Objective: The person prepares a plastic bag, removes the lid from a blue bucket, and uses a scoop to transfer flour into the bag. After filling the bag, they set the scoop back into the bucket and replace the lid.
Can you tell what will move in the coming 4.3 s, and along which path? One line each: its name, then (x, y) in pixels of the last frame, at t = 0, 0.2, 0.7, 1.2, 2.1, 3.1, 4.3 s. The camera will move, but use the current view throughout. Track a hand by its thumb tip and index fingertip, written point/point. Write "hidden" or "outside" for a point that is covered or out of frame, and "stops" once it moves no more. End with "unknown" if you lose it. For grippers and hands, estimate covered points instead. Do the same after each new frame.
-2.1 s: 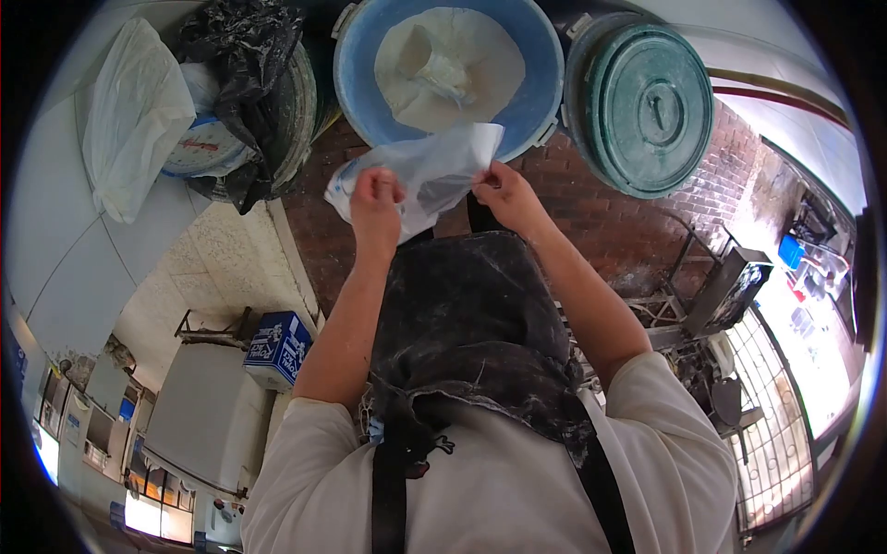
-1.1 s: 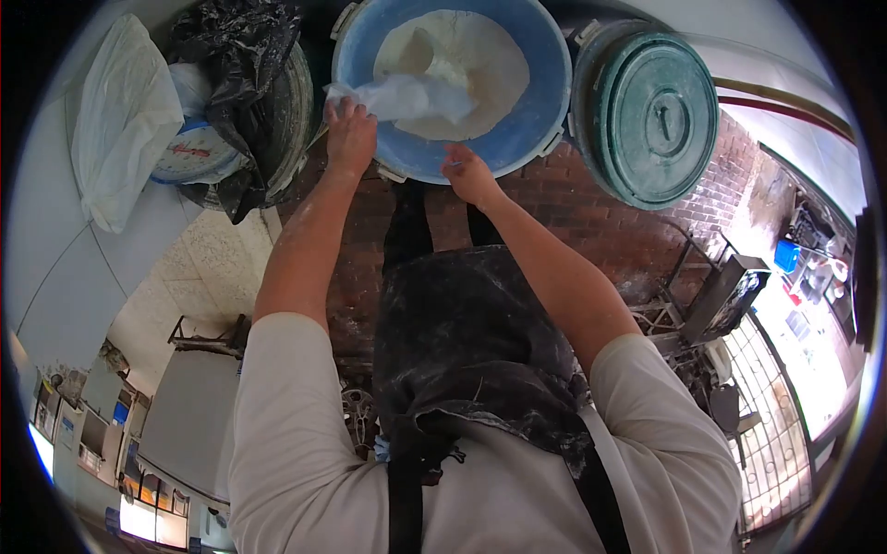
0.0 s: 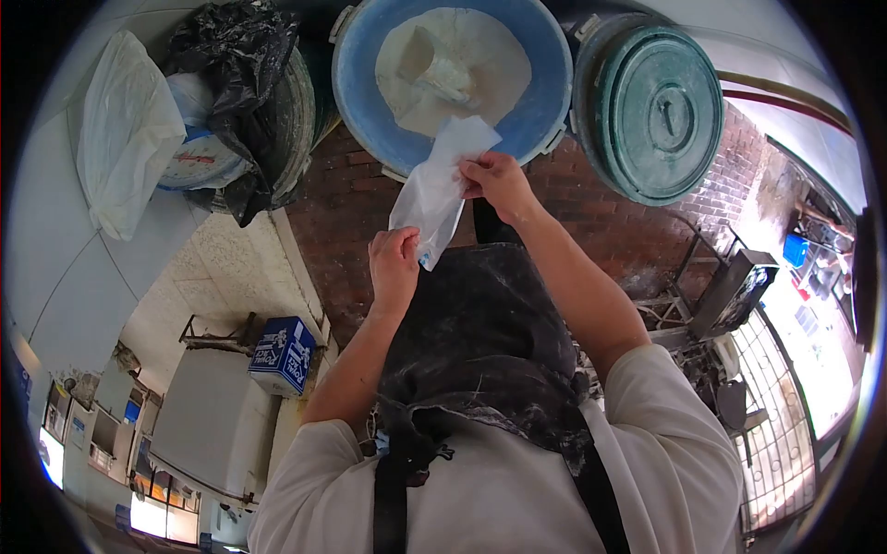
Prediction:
clear plastic bag: (437, 191) (437, 189) (462, 166) (430, 219) (407, 186) (404, 150) (422, 105)
left hand: (414, 239)/(413, 231) (423, 225)/(407, 201) (438, 189)/(437, 187) (416, 207)/(419, 214) (449, 181)/(469, 200) (361, 165)/(364, 163) (348, 198)/(352, 184)
right hand: (463, 159)/(459, 167) (458, 172)/(458, 178) (460, 187)/(461, 197) (473, 154)/(467, 166) (472, 194)/(471, 181) (469, 157)/(477, 160) (549, 161)/(540, 129)

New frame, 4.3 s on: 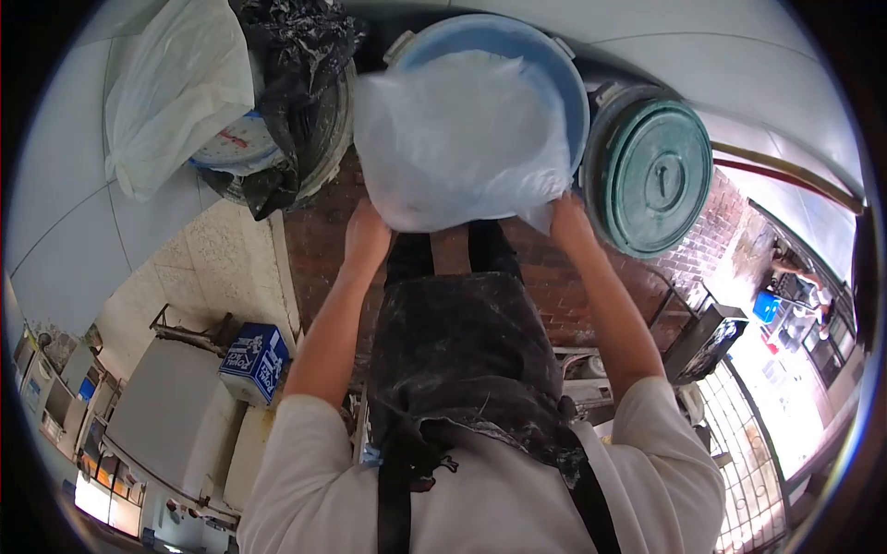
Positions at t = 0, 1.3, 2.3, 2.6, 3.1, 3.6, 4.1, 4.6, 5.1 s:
clear plastic bag: (462, 141) (377, 201) (348, 186) (387, 187) (477, 144) (465, 103) (455, 108) (448, 129) (445, 107)
white cut-jug scoop: hidden (521, 92) (474, 109) (497, 115) (502, 150) (502, 141) (531, 91) (463, 93) (479, 82)
left hand: (379, 213)/(384, 200) (376, 248)/(386, 249) (398, 219)/(393, 206) (504, 171)/(482, 142) (596, 206)/(601, 184) (445, 129)/(459, 136) (489, 172)/(484, 176) (486, 207)/(482, 204) (398, 100)/(416, 99)
right hand: (559, 209)/(555, 180) (490, 96)/(494, 87) (499, 125)/(505, 112) (555, 140)/(553, 124) (534, 202)/(533, 191) (474, 163)/(473, 166) (506, 99)/(515, 91) (460, 99)/(469, 93) (497, 104)/(504, 95)

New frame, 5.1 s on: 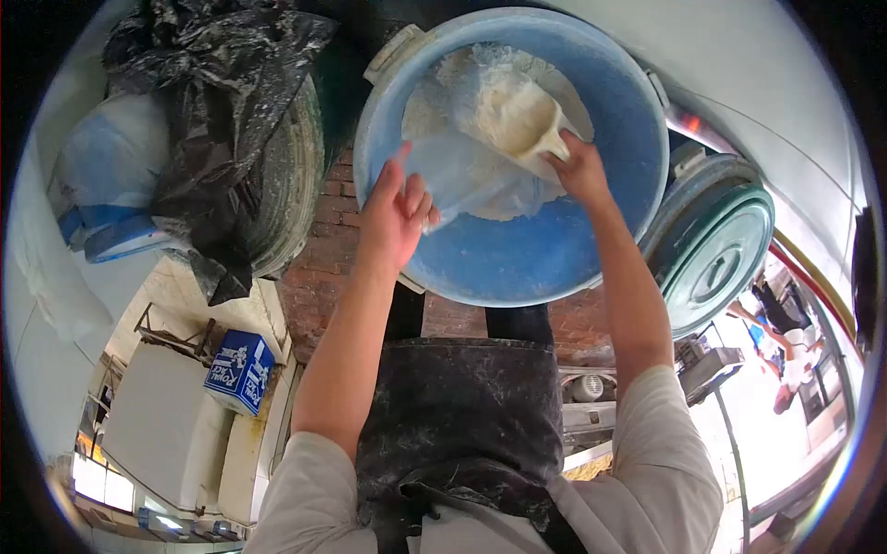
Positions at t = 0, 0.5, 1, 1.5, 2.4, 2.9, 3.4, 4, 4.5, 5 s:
clear plastic bag: (464, 169) (464, 137) (461, 214) (464, 202) (456, 146) (461, 202) (456, 202) (470, 189) (453, 137) (482, 166)
white cut-jug scoop: (520, 118) (521, 188) (571, 133) (490, 114) (513, 210) (566, 130) (481, 113) (511, 120) (519, 194) (521, 89)
left hand: (386, 158)/(417, 146) (436, 204)/(456, 182) (473, 377)/(482, 324) (476, 341)/(482, 304) (382, 220)/(429, 198) (460, 346)/(470, 306) (477, 368)/(485, 323) (370, 250)/(417, 220) (388, 202)/(436, 187) (401, 207)/(443, 197)
right hand: (541, 152)/(551, 135) (475, 203)/(481, 193) (539, 116)/(543, 112) (489, 117)/(501, 106) (458, 230)/(469, 221) (538, 118)/(545, 113) (474, 119)/(483, 103) (547, 164)/(558, 146) (478, 213)/(487, 204) (561, 107)/(567, 75)

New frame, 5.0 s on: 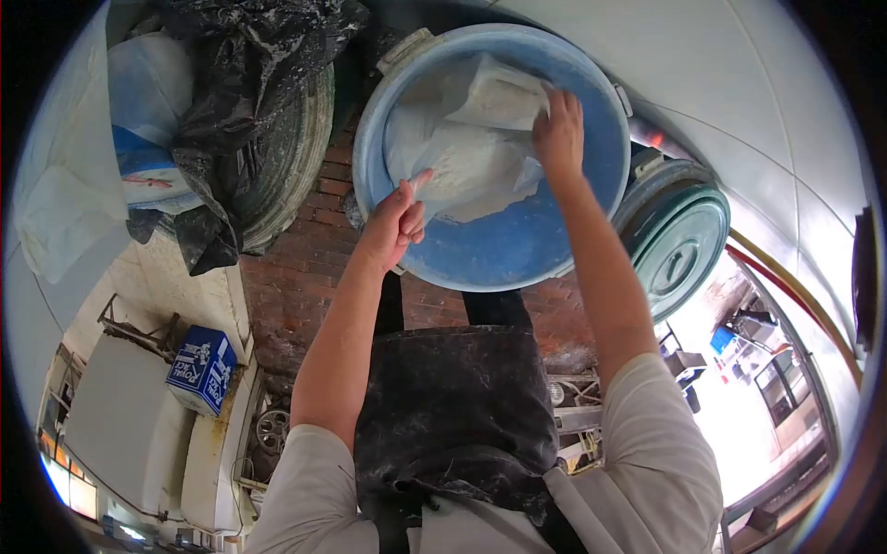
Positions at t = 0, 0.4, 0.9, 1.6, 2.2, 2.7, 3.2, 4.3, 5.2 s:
clear plastic bag: (460, 163) (451, 155) (478, 191) hidden hidden hidden hidden hidden hidden
white cut-jug scoop: (502, 97) (473, 104) (473, 104) (473, 104) (473, 104) (473, 104) (473, 104) (470, 150) (473, 174)
left hand: (400, 179)/(431, 181) (407, 180)/(439, 191) (422, 187)/(428, 215) unknown
right hand: (539, 110)/(547, 83) (521, 160)/(524, 154) (586, 266)/(570, 272) unknown

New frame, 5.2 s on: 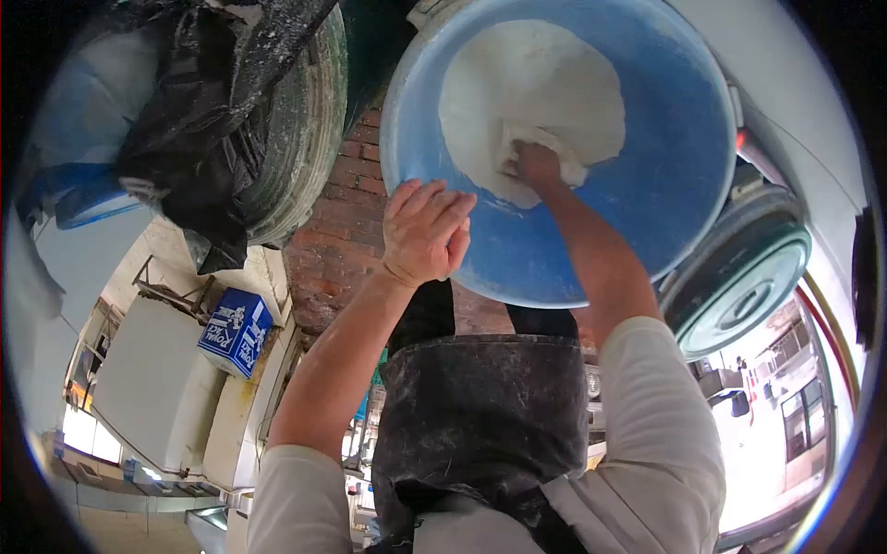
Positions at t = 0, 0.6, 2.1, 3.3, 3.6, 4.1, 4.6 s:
white cut-jug scoop: (538, 152) (555, 148) hidden hidden hidden hidden hidden
right hand: (509, 164)/(517, 148) (570, 211)/(577, 185) unknown

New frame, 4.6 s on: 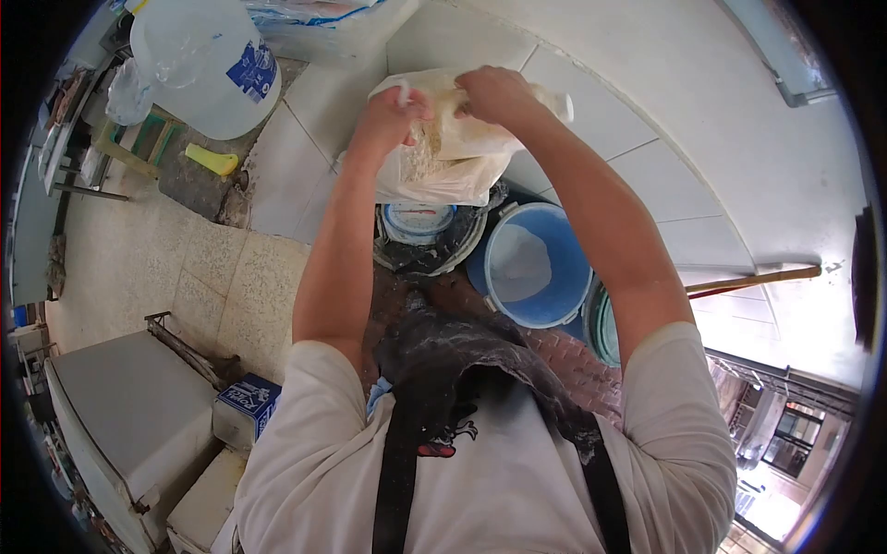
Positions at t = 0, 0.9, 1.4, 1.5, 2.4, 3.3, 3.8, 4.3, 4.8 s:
clear plastic bag: (427, 145) (405, 139) (442, 133) (444, 131) (427, 121) (424, 132) (404, 139) (399, 144) (398, 146)
white cut-jug scoop: (496, 119) (486, 140) (582, 182) (587, 185) (610, 106) (568, 131) (493, 119) (491, 120) (486, 115)
left hand: (431, 100)/(424, 103) (367, 86)/(378, 86) (377, 95)/(384, 91) (377, 98)/(384, 94) (490, 108)/(486, 101) (528, 163)/(530, 126) (561, 165)/(561, 128) (558, 175)/(562, 154) (548, 185)/(554, 156)
right hand: (463, 112)/(464, 92) (521, 149)/(528, 148) (616, 211)/(618, 207) (623, 211)/(626, 206) (656, 131)/(653, 136) (625, 146)/(634, 140) (515, 114)/(524, 86) (501, 127)/(496, 101) (489, 123)/(486, 101)

